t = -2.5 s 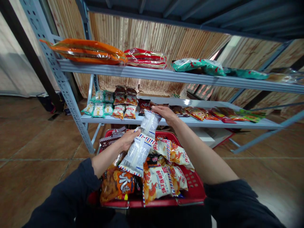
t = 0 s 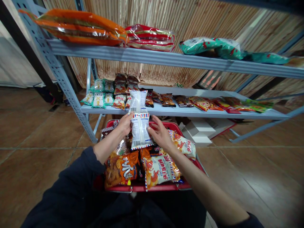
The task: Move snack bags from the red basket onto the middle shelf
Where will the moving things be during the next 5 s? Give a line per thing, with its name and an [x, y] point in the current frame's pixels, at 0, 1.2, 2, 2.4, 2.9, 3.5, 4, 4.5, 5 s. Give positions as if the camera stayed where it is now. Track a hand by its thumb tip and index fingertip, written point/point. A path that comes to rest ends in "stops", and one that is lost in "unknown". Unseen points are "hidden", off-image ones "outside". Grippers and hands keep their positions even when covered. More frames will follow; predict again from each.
white shrimp snack twin pack: [140, 118] [141, 118] [141, 111] [148, 119] [156, 123] [149, 125] [147, 122] [148, 122] [150, 120]
left hand: [135, 111]/[137, 114] [134, 112]/[136, 114] [139, 114]/[142, 115] [143, 115]/[148, 117] [145, 115]/[147, 117] [143, 113]/[144, 113] [144, 111]/[142, 109] [145, 112]/[142, 107] [147, 110]/[145, 106]
right hand: [149, 128]/[152, 116] [148, 149]/[139, 142] [142, 134]/[140, 119] [147, 128]/[149, 113] [160, 124]/[156, 114] [154, 127]/[148, 127] [152, 131]/[148, 125] [154, 122]/[150, 120] [153, 112]/[151, 111]

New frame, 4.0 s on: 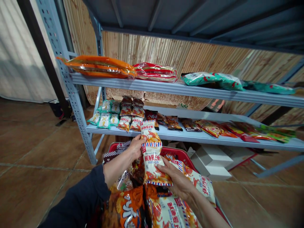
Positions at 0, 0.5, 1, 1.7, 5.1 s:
white shrimp snack twin pack: [152, 151] [153, 150] [154, 147] [155, 146] [131, 101]
left hand: [149, 138]/[147, 135] [150, 139]/[147, 132] [152, 137]/[149, 131] [152, 139]/[152, 133] [130, 90]/[130, 90]
right hand: [158, 165]/[154, 154] [160, 154]/[156, 149] [158, 141]/[156, 138] [159, 142]/[157, 138] [131, 101]/[132, 99]

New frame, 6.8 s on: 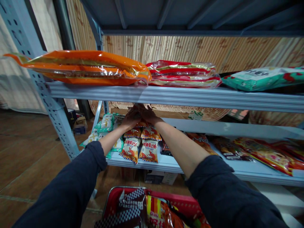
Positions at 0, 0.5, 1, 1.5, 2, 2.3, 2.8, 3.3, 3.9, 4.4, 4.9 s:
left hand: [140, 118]/[143, 114] [140, 118]/[139, 112] [141, 124]/[140, 116] [144, 148]/[150, 148] outside outside outside outside outside outside outside
right hand: [141, 112]/[136, 109] [146, 113]/[144, 110] [157, 125]/[153, 123] [156, 144]/[154, 137] [172, 206]/[160, 196] outside outside outside outside outside outside/[236, 226]

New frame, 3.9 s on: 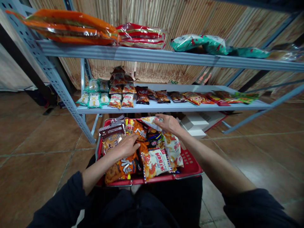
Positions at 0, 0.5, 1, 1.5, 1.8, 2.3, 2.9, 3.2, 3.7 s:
white shrimp snack twin pack: [164, 132] [161, 138] [171, 132] [171, 135] [170, 138] [169, 139] [172, 149] stops
orange snack bag: [121, 168] [121, 168] [121, 168] [121, 168] [121, 168] [121, 168] [125, 164] [125, 156] [123, 141]
orange snack bag: [149, 146] [149, 146] [145, 147] [144, 141] [144, 138] [144, 136] [145, 142] [145, 141] [150, 138]
left hand: [139, 144]/[141, 138] [142, 147]/[143, 139] [137, 143]/[138, 143] [136, 133]/[135, 133] [135, 129]/[134, 128] [134, 128]/[134, 127] [124, 181]/[129, 156] [118, 160]/[125, 147] [122, 141]/[121, 130]
right hand: [154, 120]/[156, 116] [150, 126]/[150, 121] [163, 118]/[162, 116] [160, 125]/[158, 119] [162, 132]/[159, 121] [160, 136]/[156, 130] [151, 136]/[150, 133] [154, 135]/[154, 135] [158, 132]/[159, 133]

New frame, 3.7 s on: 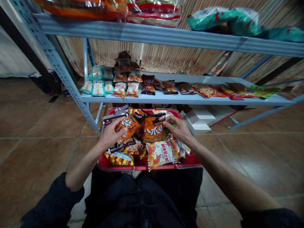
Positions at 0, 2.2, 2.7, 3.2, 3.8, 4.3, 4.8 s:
orange snack bag: [127, 130] [139, 151] stops
orange snack bag: [154, 129] hidden [158, 126] [156, 126] [154, 126] [155, 127] [164, 126]
brown checker-edged snack bag: [114, 124] [114, 124] [114, 124] [120, 128] [123, 126] stops
left hand: [127, 129]/[126, 119] [129, 135]/[132, 132] [136, 134]/[138, 131] [121, 130]/[118, 121] [130, 133]/[133, 127] [138, 134]/[141, 126] [157, 134]/[159, 127]

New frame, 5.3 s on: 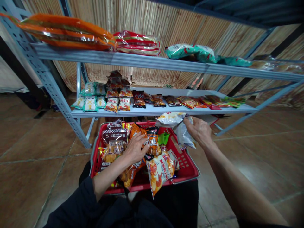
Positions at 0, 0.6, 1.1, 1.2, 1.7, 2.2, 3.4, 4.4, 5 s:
white shrimp snack twin pack: [179, 125] [146, 134] [140, 133] [139, 132] [135, 131] [133, 128] [134, 129] [132, 131] [133, 134]
left hand: [149, 145]/[150, 140] [129, 125]/[133, 124] [121, 122]/[124, 120] [120, 122]/[122, 119] [116, 122]/[119, 119] [111, 122]/[116, 119] [122, 126]/[125, 125] [125, 110]/[123, 114] [123, 104]/[122, 107]
right hand: [185, 119]/[184, 122] [158, 141]/[147, 136] [153, 130]/[151, 120] [155, 127]/[149, 122] [157, 139]/[152, 129] [159, 132]/[161, 138] [134, 119]/[136, 115] [133, 124]/[133, 120] [132, 126]/[132, 120]

